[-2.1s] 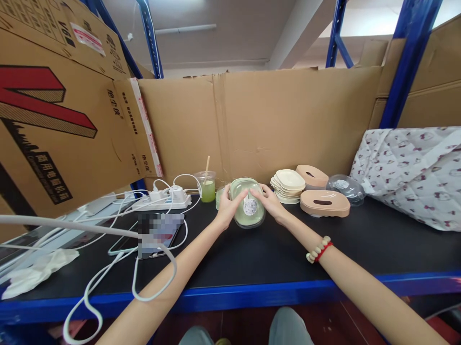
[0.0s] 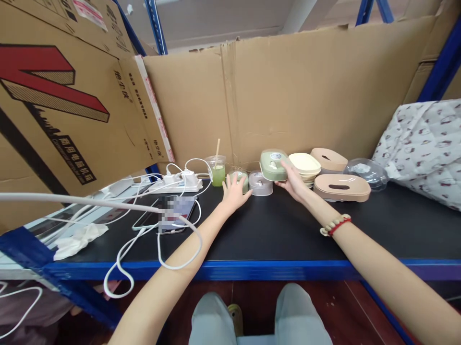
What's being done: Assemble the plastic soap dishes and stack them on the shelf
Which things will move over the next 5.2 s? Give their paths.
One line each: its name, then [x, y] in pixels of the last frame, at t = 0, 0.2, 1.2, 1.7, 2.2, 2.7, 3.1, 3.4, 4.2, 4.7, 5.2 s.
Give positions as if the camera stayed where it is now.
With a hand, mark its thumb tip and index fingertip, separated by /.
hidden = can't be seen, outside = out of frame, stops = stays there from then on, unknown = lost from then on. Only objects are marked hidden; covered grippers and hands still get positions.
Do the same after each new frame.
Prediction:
green soap dish with cream base: [274, 167] [259, 174] [274, 171] stops
clear lid with sticker: [274, 160] [259, 168] stops
pink slotted soap dish insert: [341, 187] [341, 187] [342, 187] [342, 188] [348, 186] [279, 160] [273, 163] [254, 172] [252, 178] [260, 188] [263, 193]
cream soap dish base: [305, 162] [305, 162] [305, 162] [305, 162] [305, 162] [271, 239] [272, 224] [272, 224] [270, 217] [263, 163] [262, 192]
left hand: [252, 191]/[249, 178] [252, 196]/[251, 185] [254, 186]/[256, 174] [254, 186]/[257, 177] [254, 186]/[259, 180] [282, 216]/[279, 189] [267, 197]/[264, 180] [267, 186]/[263, 173] [241, 173]/[245, 171] [255, 171]/[253, 168] [258, 171]/[251, 178]
right hand: [279, 160]/[277, 159] [264, 173]/[265, 168] unknown

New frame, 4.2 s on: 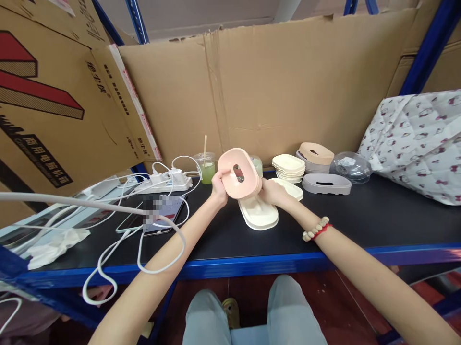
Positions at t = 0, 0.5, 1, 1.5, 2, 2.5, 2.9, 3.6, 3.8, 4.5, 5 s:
pink slotted soap dish insert: [238, 173] [247, 184] [249, 189] [248, 175] [251, 171] [254, 169] [248, 170] [244, 168] [246, 169] stops
cream soap dish base: [259, 212] [250, 159] [249, 188] [248, 176] [251, 193] [248, 189] [248, 191] [245, 192] [245, 193] [246, 195] [251, 191]
clear lid with sticker: [350, 165] [350, 165] [350, 165] [350, 165] [350, 165] [350, 165] [350, 165] [350, 165] [350, 165] [351, 163] [307, 132]
left hand: [228, 169]/[233, 167] [242, 167]/[241, 163] [245, 166]/[239, 174] [244, 167]/[245, 168] [234, 160]/[253, 166] [232, 165]/[249, 166] [244, 175]/[246, 168] [235, 167]/[237, 163] [234, 168]/[235, 165] [235, 168]/[238, 167] [244, 166]/[250, 169]
right hand: [254, 189]/[257, 188] [256, 160]/[255, 159] [248, 168]/[245, 163] [249, 173]/[251, 167] [259, 166]/[256, 166] [264, 164]/[260, 172] [256, 164]/[255, 161] [277, 154]/[275, 153] [318, 155]/[316, 144] [347, 169]/[349, 159] [318, 133]/[313, 135]

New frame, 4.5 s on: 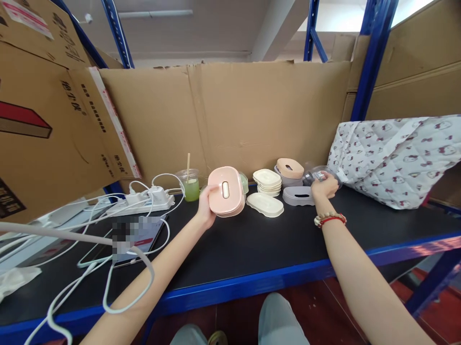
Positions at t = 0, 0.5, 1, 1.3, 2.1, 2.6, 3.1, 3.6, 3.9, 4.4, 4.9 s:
pink slotted soap dish insert: [225, 190] [230, 188] [230, 186] [227, 187] [234, 195] [231, 192] [234, 181] [234, 187] stops
clear lid with sticker: [320, 176] [280, 151] [228, 178] [227, 183] [233, 191] [229, 187] [233, 176] [236, 182] stops
left hand: [217, 186]/[220, 184] [225, 183]/[232, 185] [224, 182]/[227, 181] [222, 182]/[225, 180] [228, 183]/[231, 183] [222, 181]/[228, 180] [225, 180]/[234, 181] [226, 181]/[235, 183] [222, 185]/[235, 184] [222, 182]/[237, 184] [222, 183]/[234, 182]
right hand: [317, 182]/[318, 173] [289, 153]/[285, 153] [239, 179]/[240, 180] [235, 185]/[241, 178] [231, 187]/[231, 184] [233, 186]/[230, 187] [236, 182]/[233, 178] [229, 198]/[241, 170] [230, 200]/[236, 172] stops

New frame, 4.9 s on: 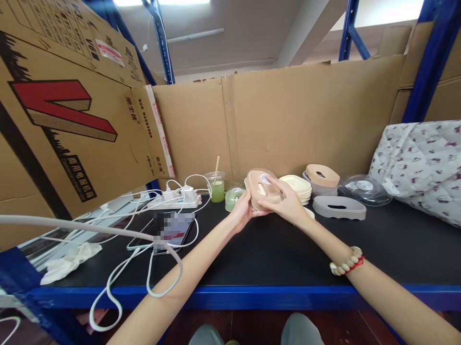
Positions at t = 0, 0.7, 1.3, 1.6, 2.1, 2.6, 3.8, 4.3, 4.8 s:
pink slotted soap dish insert: [264, 190] [258, 189] [260, 188] [259, 185] [293, 166] [262, 176] [238, 188] stops
clear lid with sticker: [264, 184] [259, 184] [260, 185] [258, 182] [295, 159] [264, 170] [238, 182] stops
left hand: [250, 186]/[261, 186] [253, 184]/[262, 185] [253, 184]/[259, 190] [248, 179]/[256, 188] [242, 194]/[242, 186] [250, 185]/[246, 176] [232, 192]/[225, 184] [241, 189]/[239, 184] [256, 206]/[260, 207]
right hand: [257, 202]/[262, 177] [255, 202]/[262, 181] [257, 191]/[257, 190] [258, 190]/[259, 185] [307, 162]/[290, 169] [270, 180]/[277, 170] [265, 209]/[260, 189] [292, 187]/[292, 175] [323, 187]/[316, 177]

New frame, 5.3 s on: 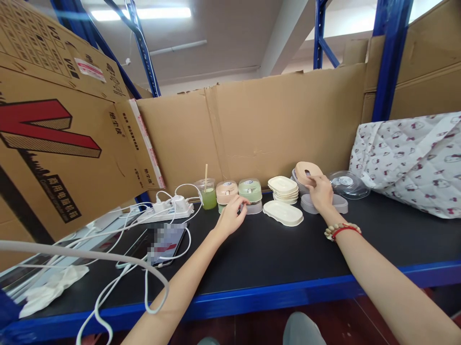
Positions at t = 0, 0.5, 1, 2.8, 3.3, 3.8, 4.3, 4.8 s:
cream soap dish base: [283, 213] [283, 213] [283, 213] [267, 224] [264, 197] [249, 199] [247, 222] [241, 219]
pink slotted soap dish insert: [309, 174] [308, 175] [307, 174] [236, 193] [247, 199] [249, 199] [245, 200] [237, 199]
left hand: [244, 206]/[248, 207] [244, 206]/[249, 207] [245, 208]/[250, 211] [229, 187]/[236, 196] [240, 192]/[242, 187] [246, 193]/[244, 189] [239, 195]/[238, 194] [228, 195]/[231, 193]
right hand: [307, 184]/[305, 178] [297, 187]/[301, 179] [302, 185]/[300, 181] [260, 223]/[262, 213] [255, 185]/[246, 190] [247, 198]/[247, 188] [274, 185]/[272, 180] [326, 193]/[330, 183]

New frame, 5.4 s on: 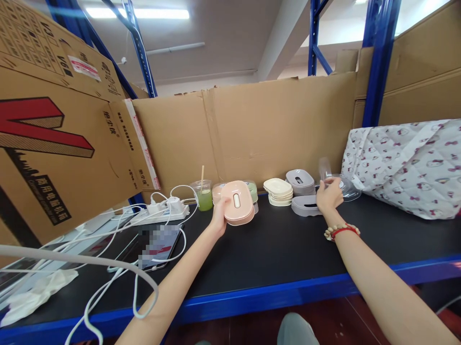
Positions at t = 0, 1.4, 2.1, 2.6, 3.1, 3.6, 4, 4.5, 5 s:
pink slotted soap dish insert: [237, 201] [244, 201] [245, 209] [251, 200] [245, 182] stops
clear lid with sticker: [329, 175] [248, 210] [246, 211] [253, 200] [244, 179] [244, 178] stops
left hand: [230, 198]/[232, 194] [240, 195]/[234, 187] [240, 192]/[238, 190] [253, 203]/[242, 193] [237, 187]/[237, 185] [239, 195]/[238, 186] [239, 198]/[242, 192] [236, 203]/[239, 202] [236, 202]/[239, 202]
right hand: [322, 183]/[324, 181] [242, 203]/[247, 187] [242, 203]/[246, 201] [255, 186]/[251, 192] [247, 194]/[257, 178] [249, 193]/[254, 179] [257, 195]/[255, 181] [299, 196]/[296, 188] [300, 194]/[302, 189]

